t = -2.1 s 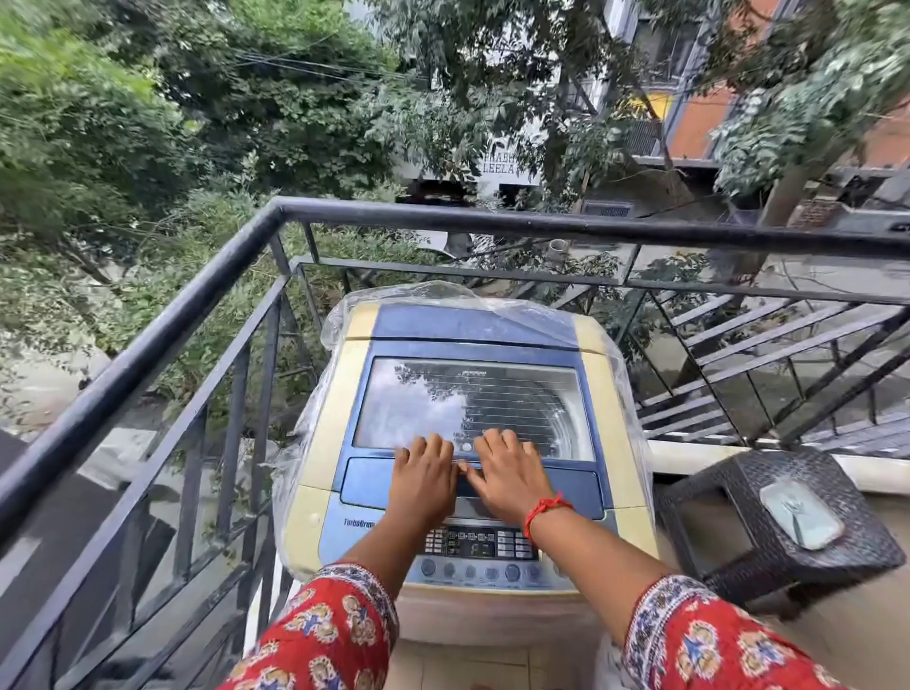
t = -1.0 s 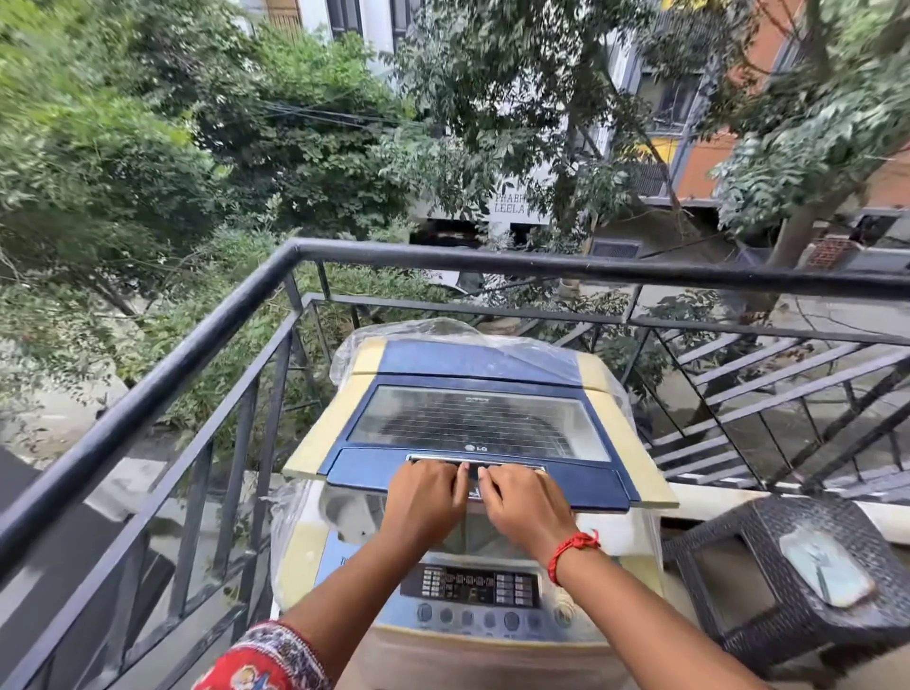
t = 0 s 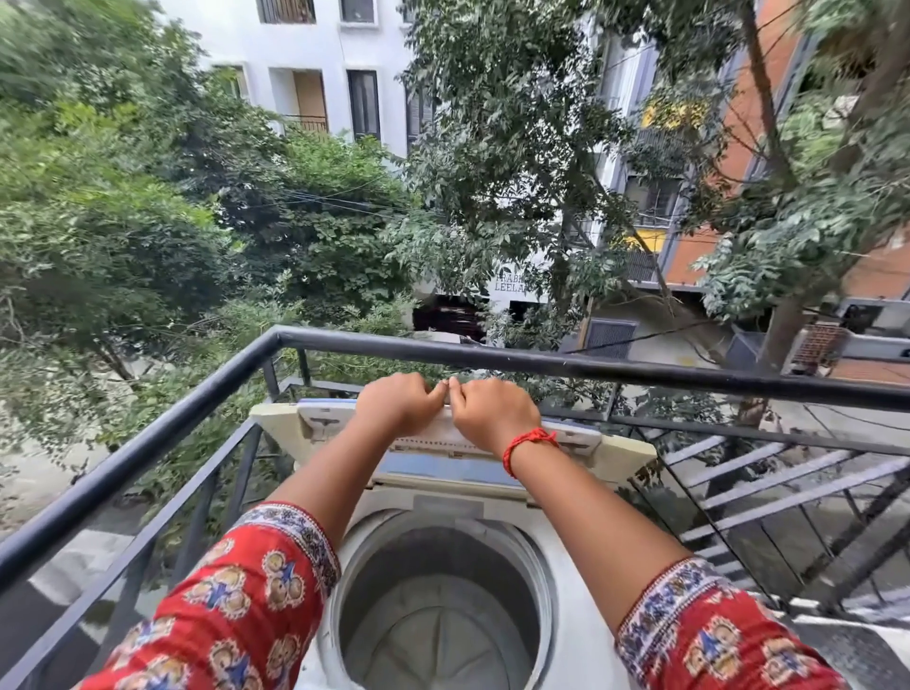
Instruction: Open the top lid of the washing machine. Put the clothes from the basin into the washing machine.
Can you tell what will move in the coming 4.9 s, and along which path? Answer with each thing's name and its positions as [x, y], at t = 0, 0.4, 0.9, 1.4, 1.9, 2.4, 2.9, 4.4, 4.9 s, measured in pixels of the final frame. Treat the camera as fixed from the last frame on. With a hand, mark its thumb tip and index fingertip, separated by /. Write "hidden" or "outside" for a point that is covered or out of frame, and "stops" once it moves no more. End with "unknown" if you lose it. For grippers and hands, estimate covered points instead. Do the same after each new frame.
washing machine lid: [455, 444] [444, 433] [440, 407] [435, 403] [434, 409] [437, 429] stops
left hand: [449, 379]/[416, 410] [444, 344]/[429, 372] [434, 327]/[435, 322] [436, 321]/[440, 309] [434, 328]/[436, 313] [448, 380]/[454, 337] [453, 466]/[458, 420] outside outside
right hand: [451, 377]/[465, 406] [455, 347]/[470, 371] [466, 310]/[484, 342] [471, 298]/[482, 332] [472, 324]/[484, 344] [473, 369]/[477, 328] [490, 467]/[493, 422] outside outside

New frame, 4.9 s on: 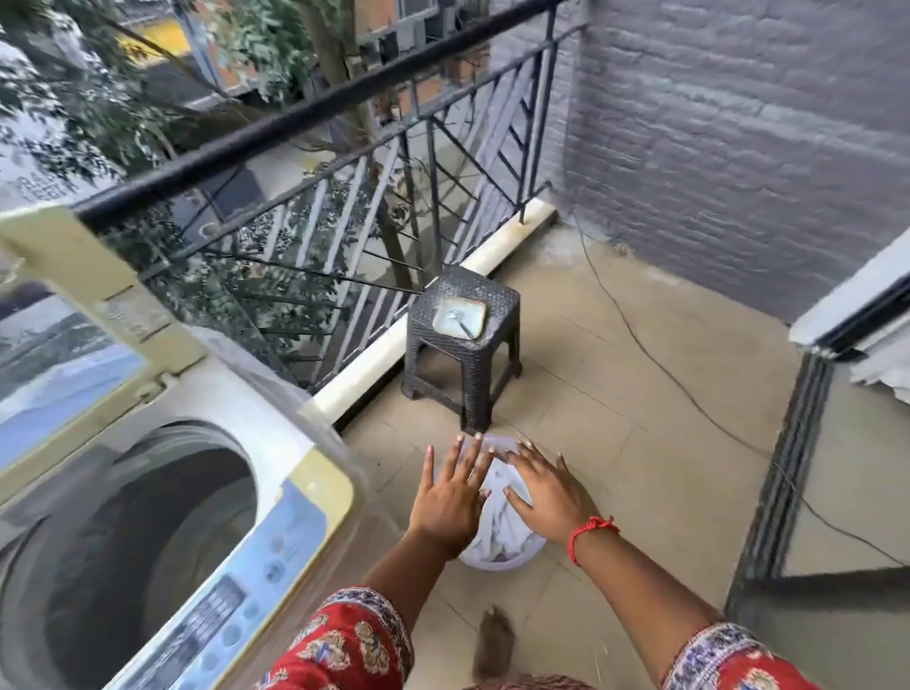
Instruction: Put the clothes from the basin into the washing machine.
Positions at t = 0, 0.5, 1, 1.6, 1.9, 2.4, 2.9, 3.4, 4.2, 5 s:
white cloth: [499, 519] [499, 519] [499, 519] [489, 516] [485, 517] [490, 509] [482, 444] [358, 349] [131, 522] [230, 571]
left hand: [482, 497]/[479, 468] [510, 495]/[511, 463] [496, 521]/[489, 470] [494, 525]/[487, 477] [488, 511]/[484, 489] [493, 490]/[489, 464] [493, 436]/[493, 400] [338, 363]/[330, 326] [22, 569]/outside [191, 499]/[165, 460]
right hand: [507, 488]/[504, 454] [517, 511]/[522, 477] [490, 516]/[502, 468] [485, 521]/[494, 478] [489, 511]/[489, 484] [496, 491]/[492, 463] [505, 428]/[492, 394] [357, 373]/[331, 315] [49, 541]/outside [182, 495]/[149, 459]

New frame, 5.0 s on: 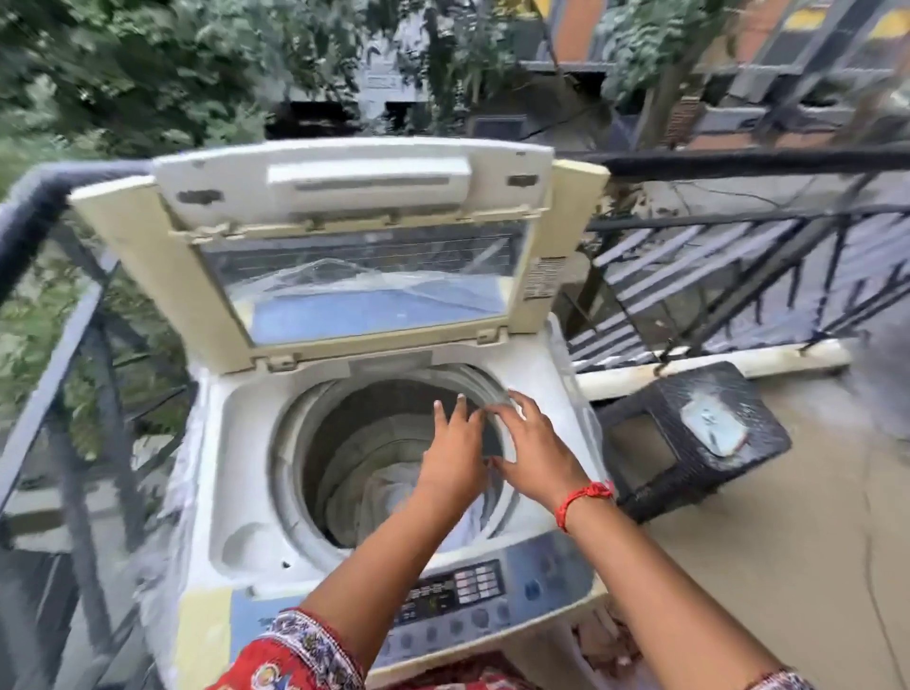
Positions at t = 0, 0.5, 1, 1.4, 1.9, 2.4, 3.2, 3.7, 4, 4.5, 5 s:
peach-brown cloth: [609, 643] [609, 643] [609, 643] [609, 643] [622, 606] [610, 604] [775, 621] outside outside [552, 480] [350, 443]
left hand: [483, 458]/[480, 408] [764, 565]/[773, 503] [759, 664]/[771, 607] [653, 629]/[667, 575] [599, 632]/[627, 578] [606, 594]/[612, 585] [751, 605]/[764, 589] [849, 610]/[863, 560] [810, 494]/[821, 456] [500, 373]/[506, 343] [349, 415]/[354, 375]
right hand: [493, 458]/[487, 409] [767, 566]/[781, 514] [770, 673]/[786, 622] [678, 626]/[704, 600] [604, 613]/[639, 583] [609, 606]/[618, 588] [764, 628]/[780, 592] outside [885, 525]/[872, 445] [561, 398]/[523, 313] [380, 411]/[370, 359]

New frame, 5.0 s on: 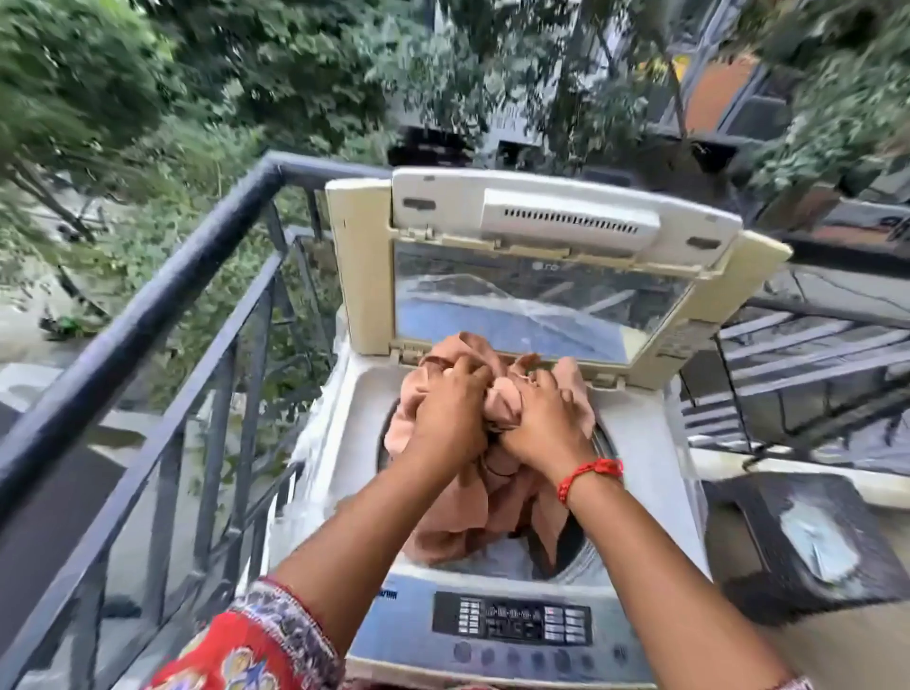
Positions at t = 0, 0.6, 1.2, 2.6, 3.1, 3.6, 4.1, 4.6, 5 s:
peach-brown cloth: [491, 448] [483, 506] [491, 485] stops
left hand: [479, 422]/[488, 387] [483, 478]/[484, 451] [673, 555]/[690, 504] outside outside/[654, 687] outside/[625, 688] outside outside outside
right hand: [505, 426]/[504, 377] [499, 482]/[504, 451] [671, 548]/[682, 507] outside outside outside outside outside outside

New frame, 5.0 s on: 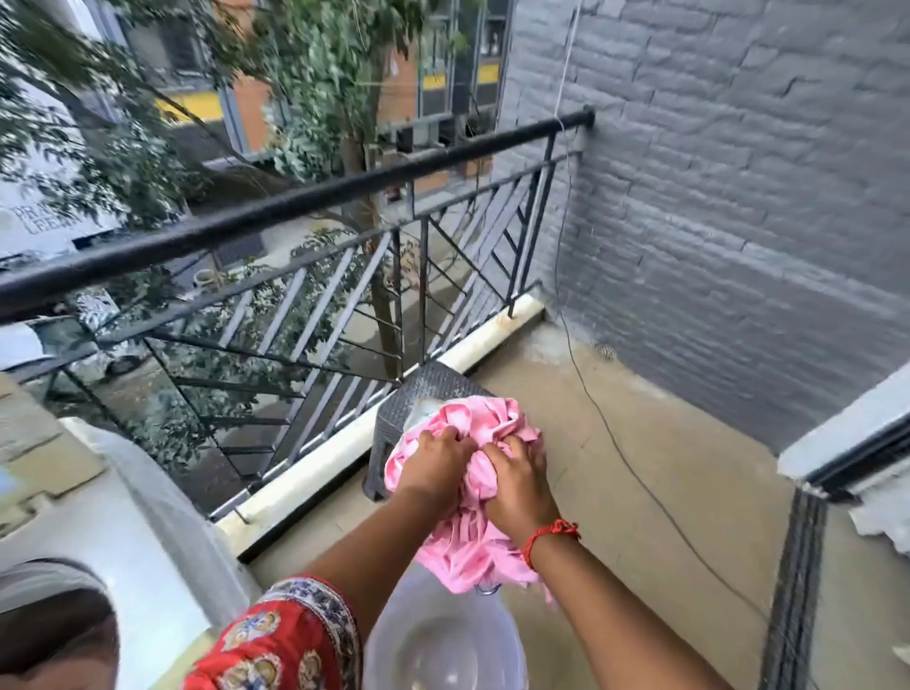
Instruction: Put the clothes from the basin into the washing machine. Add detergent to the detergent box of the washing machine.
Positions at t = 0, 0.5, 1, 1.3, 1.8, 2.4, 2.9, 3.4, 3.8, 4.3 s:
pink cloth: [469, 484] [374, 431] outside outside outside outside outside outside stops
left hand: [455, 473]/[469, 448] [321, 407]/[339, 362] outside unknown
right hand: [486, 498]/[481, 454] [388, 413]/[359, 364] outside outside unknown

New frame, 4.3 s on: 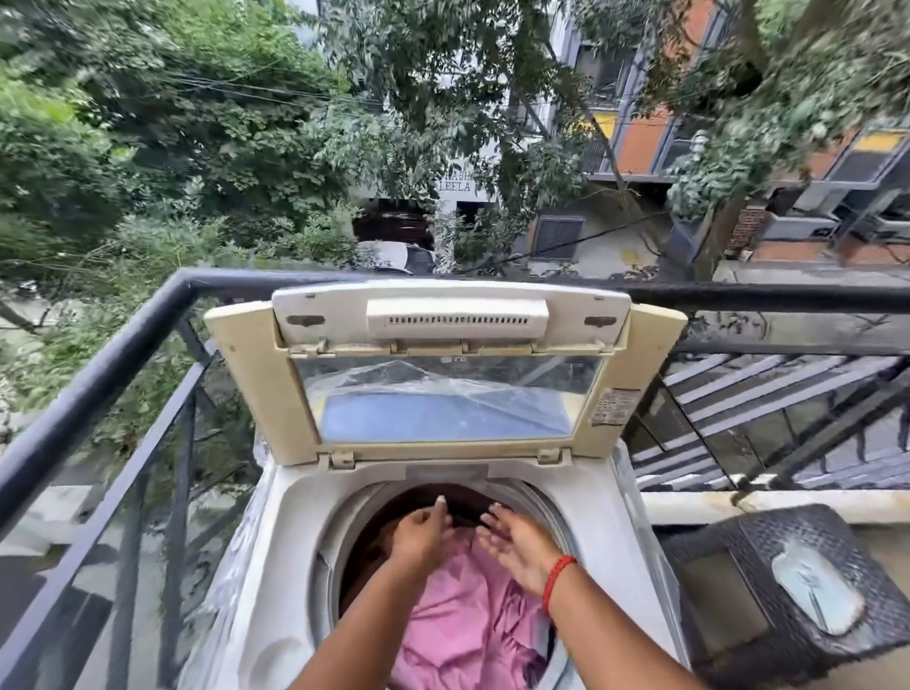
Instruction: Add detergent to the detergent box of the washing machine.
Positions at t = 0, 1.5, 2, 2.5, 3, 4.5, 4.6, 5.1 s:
square detergent dish: [818, 588] [818, 588] [818, 588] [818, 588] [824, 585] [556, 583] [508, 578] [428, 559]
small metal spoon: [815, 595] [815, 595] [815, 595] [815, 595] [815, 595] [556, 589] [507, 588] [446, 553]
left hand: [445, 502]/[451, 521] [430, 548]/[449, 549] [690, 574]/[691, 595] [815, 580]/[797, 585] [780, 561]/[766, 560] [503, 572]/[519, 592] [456, 576]/[474, 594] [373, 562]/[397, 576]
right hand: [491, 512]/[487, 512] [493, 539]/[478, 532] [735, 589]/[719, 583] [880, 669]/[883, 663] [838, 628]/[845, 634] [558, 619]/[581, 590] [492, 631]/[515, 605] [481, 583]/[471, 575]

